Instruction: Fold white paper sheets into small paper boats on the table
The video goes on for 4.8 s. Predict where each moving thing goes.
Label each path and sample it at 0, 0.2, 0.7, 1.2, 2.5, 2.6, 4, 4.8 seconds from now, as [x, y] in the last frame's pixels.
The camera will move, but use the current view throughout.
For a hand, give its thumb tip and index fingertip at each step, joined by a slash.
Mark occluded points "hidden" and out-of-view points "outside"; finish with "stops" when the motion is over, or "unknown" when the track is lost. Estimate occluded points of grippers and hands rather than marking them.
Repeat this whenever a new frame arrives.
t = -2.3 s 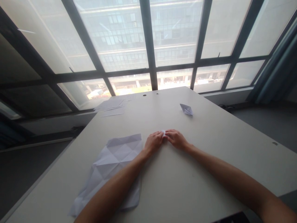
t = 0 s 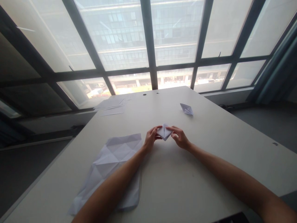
white folded paper boat: [164, 132] [165, 131] [165, 133] [165, 140] [165, 137] [165, 137] [167, 138] [166, 128]
left hand: [159, 130]/[162, 127] [165, 133]/[162, 126] [165, 134]/[166, 135] [166, 135]/[165, 139] [165, 134]/[166, 137] [165, 134]/[166, 137] [166, 133]/[167, 133] [154, 126]/[155, 127]
right hand: [171, 134]/[166, 129] [169, 133]/[166, 126] [167, 134]/[169, 138] [167, 135]/[172, 141] [166, 141]/[171, 143] [166, 140]/[170, 143] [167, 132]/[167, 133] [178, 123]/[177, 124]

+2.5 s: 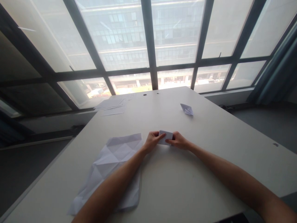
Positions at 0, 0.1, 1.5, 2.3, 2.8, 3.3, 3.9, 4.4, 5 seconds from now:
white folded paper boat: [165, 138] [165, 138] [167, 138] [166, 128] [166, 129] [165, 130] [167, 134] [167, 135] [169, 136]
left hand: [165, 135]/[166, 137] [165, 134]/[166, 137] [166, 133]/[168, 133] [154, 126]/[156, 127] [154, 127]/[155, 128] [157, 128]/[158, 129] [159, 135]/[162, 131] [162, 135]/[166, 133] [163, 135]/[166, 135]
right hand: [166, 141]/[171, 144] [166, 140]/[171, 143] [168, 132]/[168, 134] [178, 124]/[178, 124] [174, 126]/[175, 122] [169, 132]/[168, 133] [169, 134]/[170, 134] [170, 135]/[169, 138] [170, 135]/[167, 132]

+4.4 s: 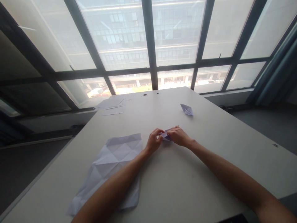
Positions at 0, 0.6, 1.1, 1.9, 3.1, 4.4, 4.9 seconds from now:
left hand: [162, 136]/[166, 133] [163, 136]/[166, 135] [160, 135]/[164, 134] [162, 138]/[167, 137] [163, 133]/[164, 138] [166, 133]/[165, 137] [169, 137]/[168, 139]
right hand: [170, 135]/[169, 138] [170, 135]/[167, 132] [176, 136]/[175, 133] [172, 140]/[172, 139] [170, 134]/[170, 137] [167, 131]/[170, 137] [174, 122]/[173, 131]

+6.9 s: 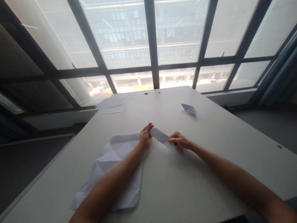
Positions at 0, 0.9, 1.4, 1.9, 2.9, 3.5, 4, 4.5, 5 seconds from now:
white folded paper boat: [162, 138] [160, 136] [152, 131] [163, 131] [164, 130] [167, 131] [169, 134] [167, 134] [166, 135]
right hand: [169, 141]/[175, 144] [166, 140]/[172, 145] [165, 138]/[170, 143] [166, 133]/[165, 131] [168, 132]/[166, 130] [171, 131]/[169, 132] [168, 132]/[171, 134] stops

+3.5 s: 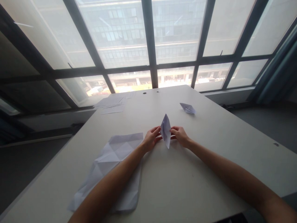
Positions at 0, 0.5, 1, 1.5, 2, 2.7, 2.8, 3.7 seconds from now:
left hand: [161, 128]/[163, 127] [163, 131]/[164, 127] [162, 131]/[164, 128] [166, 134]/[167, 132] [164, 135]/[165, 136] [162, 138]/[163, 138] stops
right hand: [169, 130]/[168, 131] [167, 132]/[170, 133] [169, 132]/[171, 133] [167, 134]/[170, 135] [167, 134]/[170, 135] [169, 136]/[171, 136] [169, 136]/[171, 136] [172, 139]/[172, 139]

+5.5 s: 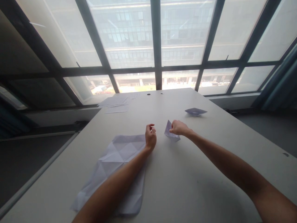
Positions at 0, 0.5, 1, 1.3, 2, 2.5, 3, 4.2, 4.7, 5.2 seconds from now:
white folded paper boat: [171, 131] [174, 114] stops
white folded paper boat: [195, 112] [195, 112] [195, 112] [195, 112] [193, 111] [197, 111] [175, 133] [174, 137] stops
right hand: [170, 132]/[172, 131] [174, 115]/[175, 111] unknown

